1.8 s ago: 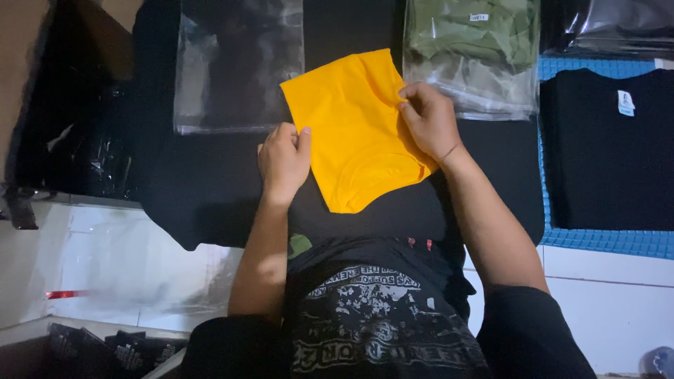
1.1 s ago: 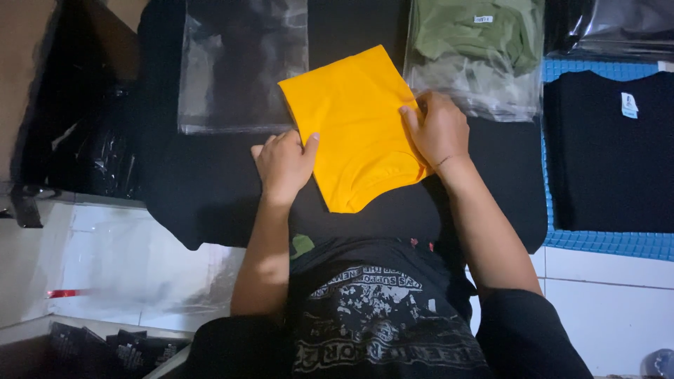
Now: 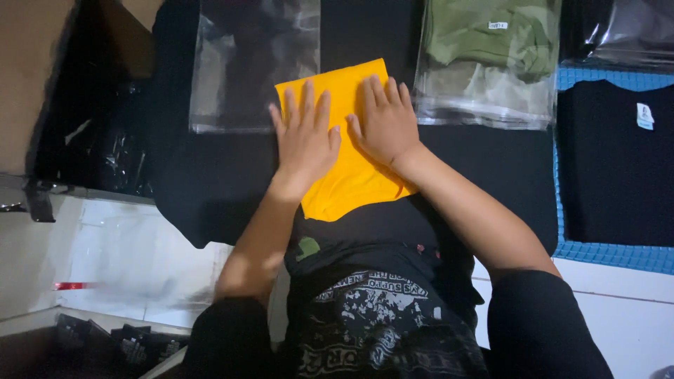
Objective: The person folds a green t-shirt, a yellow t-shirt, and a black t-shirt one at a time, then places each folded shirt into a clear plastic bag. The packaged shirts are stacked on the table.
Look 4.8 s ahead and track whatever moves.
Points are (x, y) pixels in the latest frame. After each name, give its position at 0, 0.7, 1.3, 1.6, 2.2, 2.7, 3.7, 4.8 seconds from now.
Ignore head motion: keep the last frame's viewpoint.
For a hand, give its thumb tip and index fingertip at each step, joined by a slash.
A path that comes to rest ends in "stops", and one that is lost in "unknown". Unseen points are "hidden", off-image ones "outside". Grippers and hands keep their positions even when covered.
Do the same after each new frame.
yellow t-shirt: (343, 139) (341, 137) (344, 138) (349, 120) (351, 113) (355, 107) (393, 89) (359, 162)
clear plastic bag: (255, 63) (255, 63) (255, 63) (255, 63) (255, 63) (255, 63) (262, 56) (306, 42)
left hand: (341, 127)/(332, 93) (304, 158)/(282, 140) (316, 176)/(303, 167) (344, 165)/(333, 158) (328, 159)/(358, 162) (250, 149)/(255, 116) (254, 99)/(254, 94) (315, 104)/(292, 87)
right hand: (344, 117)/(357, 82) (379, 153)/(393, 115) (386, 152)/(404, 141) (384, 141)/(401, 113) (329, 204)/(367, 145) (375, 165)/(382, 139) (414, 150)/(419, 133) (429, 184)/(417, 171)

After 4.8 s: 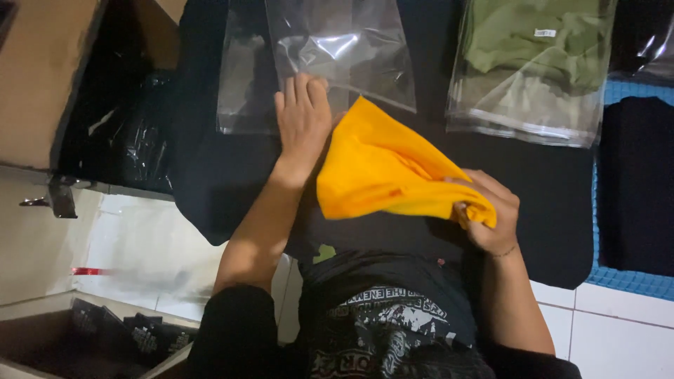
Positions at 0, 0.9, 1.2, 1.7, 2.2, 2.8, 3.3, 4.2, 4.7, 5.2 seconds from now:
yellow t-shirt: (388, 174) (416, 102) (423, 101) (433, 102) (383, 135) (372, 111) (368, 99) (385, 82) (392, 99) (386, 109)
clear plastic bag: (339, 44) (360, 34) (405, 44) (414, 73) (356, 114) (371, 114) (367, 112) (410, 134) (410, 135) (402, 136)
left hand: (342, 109)/(322, 91) (360, 102)/(366, 99) (401, 129)/(405, 129) (285, 145)/(325, 128) (287, 93)/(361, 60) (314, 92)/(368, 79) (338, 87)/(374, 96) (293, 72)/(300, 62) (273, 65)/(286, 70) (261, 70)/(268, 59)
right hand: (463, 202)/(450, 187) (449, 161)/(447, 142) (449, 161)/(454, 141) (469, 189)/(470, 154) (440, 199)/(442, 157) (397, 186)/(423, 143) (390, 145)/(394, 118) (412, 130)/(416, 98) (397, 148)/(395, 129) (369, 152)/(361, 114)

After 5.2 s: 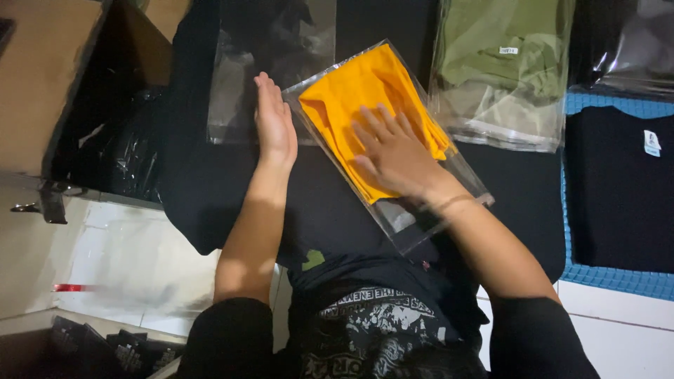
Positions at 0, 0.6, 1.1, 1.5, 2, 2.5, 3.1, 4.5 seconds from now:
yellow t-shirt: (371, 118) (362, 115) (362, 120) (362, 114) (373, 122) (369, 124) (365, 123) (520, 18)
clear plastic bag: (385, 142) (380, 138) (378, 145) (375, 139) (388, 149) (372, 150) (369, 149) (515, 53)
left hand: (252, 82)/(259, 73) (263, 80)/(267, 69) (276, 80)/(275, 68) (337, 114)/(323, 88) (348, 135)/(328, 99) (336, 123)/(290, 84) (326, 162)/(309, 166) (460, 24)/(452, 25)
right hand: (355, 158)/(347, 122) (329, 126)/(322, 90) (323, 137)/(335, 97) (332, 119)/(350, 83) (378, 196)/(392, 149) (480, 284)/(440, 260) (412, 158)/(421, 150) (580, 58)/(594, 33)

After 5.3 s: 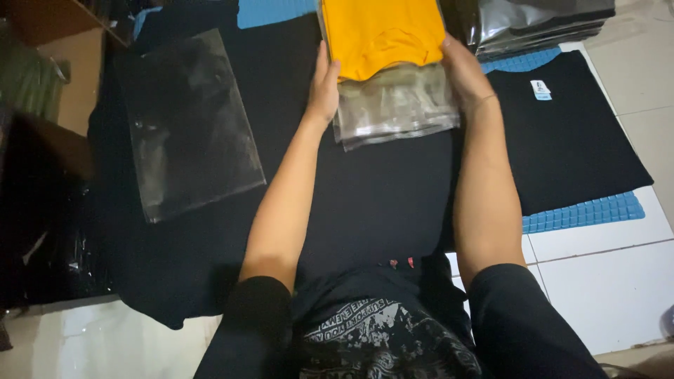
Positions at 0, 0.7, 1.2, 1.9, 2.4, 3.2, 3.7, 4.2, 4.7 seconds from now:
plain black t-shirt with label: (563, 134) (563, 134) (563, 134) (563, 134) (546, 135) (539, 141) (544, 146) (492, 137) (308, 162)
left hand: (336, 60)/(322, 42) (341, 63)/(323, 42) (335, 58)/(319, 39) (408, 93)/(417, 64) (465, 185)/(472, 172) (537, 147)/(489, 122) (548, 130)/(537, 93) (497, 114)/(501, 63) (271, 142)/(281, 105)
right hand: (445, 40)/(426, 38) (445, 35)/(428, 27) (452, 41)/(454, 22) (531, 122)/(533, 111) (584, 204)/(577, 175) (594, 155)/(614, 153) (601, 137)/(603, 158) (554, 148)/(530, 137) (367, 196)/(391, 149)

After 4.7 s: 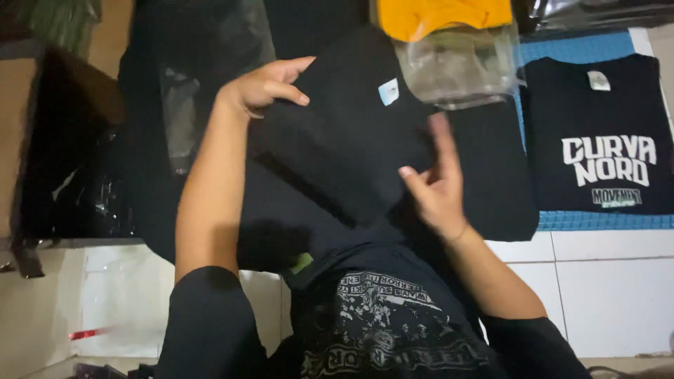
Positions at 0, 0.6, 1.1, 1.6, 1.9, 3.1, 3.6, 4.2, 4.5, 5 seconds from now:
plain black t-shirt with label: (342, 128) (329, 143) (325, 143) (297, 136) (297, 99) (310, 111) (302, 117) (296, 118) (284, 110) (289, 100)
left hand: (308, 102)/(321, 63) (245, 134)/(234, 151) (284, 166)/(268, 167) (244, 114)/(226, 93) (253, 45)/(248, 11) (271, 142)/(258, 145) (270, 162)/(248, 143) (277, 159)/(285, 150) (260, 139)/(302, 134) (243, 124)/(254, 116)
right hand: (403, 169)/(436, 122) (409, 128)/(416, 116) (385, 131)/(397, 119) (351, 176)/(362, 157) (336, 184)/(345, 161) (379, 128)/(374, 126) (354, 132)/(365, 102) (342, 128)/(341, 110) (300, 157)/(318, 115) (320, 158)/(314, 122)

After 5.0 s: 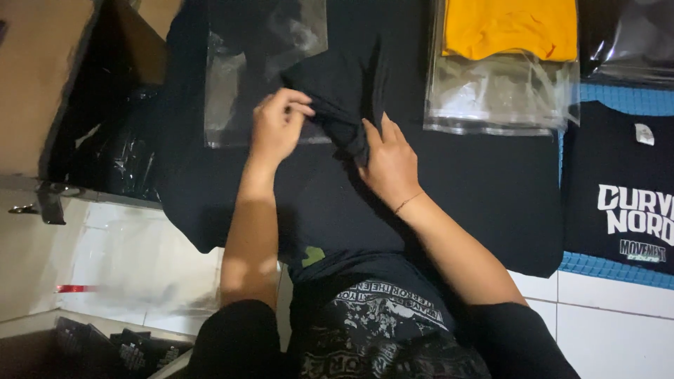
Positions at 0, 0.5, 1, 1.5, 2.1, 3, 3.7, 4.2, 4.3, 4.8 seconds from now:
clear plastic bag: (258, 63) (267, 61) (270, 40) (284, 29) (304, 44) (333, 23) (368, 30) (397, 60) (395, 69) (340, 90)
plain black t-shirt with label: (345, 95) (362, 89) (393, 85) (371, 143) (358, 183) (390, 101) (398, 90) (413, 85) (414, 85) (376, 105)
left hand: (294, 110)/(307, 104) (265, 149)/(267, 121) (262, 97)/(262, 103) (300, 103)/(272, 74) (303, 94)/(289, 71) (322, 91)/(330, 70) (368, 123)/(377, 99) (418, 207)/(437, 170) (376, 204)/(391, 174) (302, 112)/(337, 88)
right hand: (362, 158)/(365, 121) (401, 146)/(394, 112) (437, 164)/(429, 133) (456, 184)/(438, 165) (439, 211)/(422, 187) (443, 148)/(435, 127) (437, 164)/(431, 138) (444, 160)/(448, 138) (443, 180)/(449, 161) (425, 177)/(421, 157)

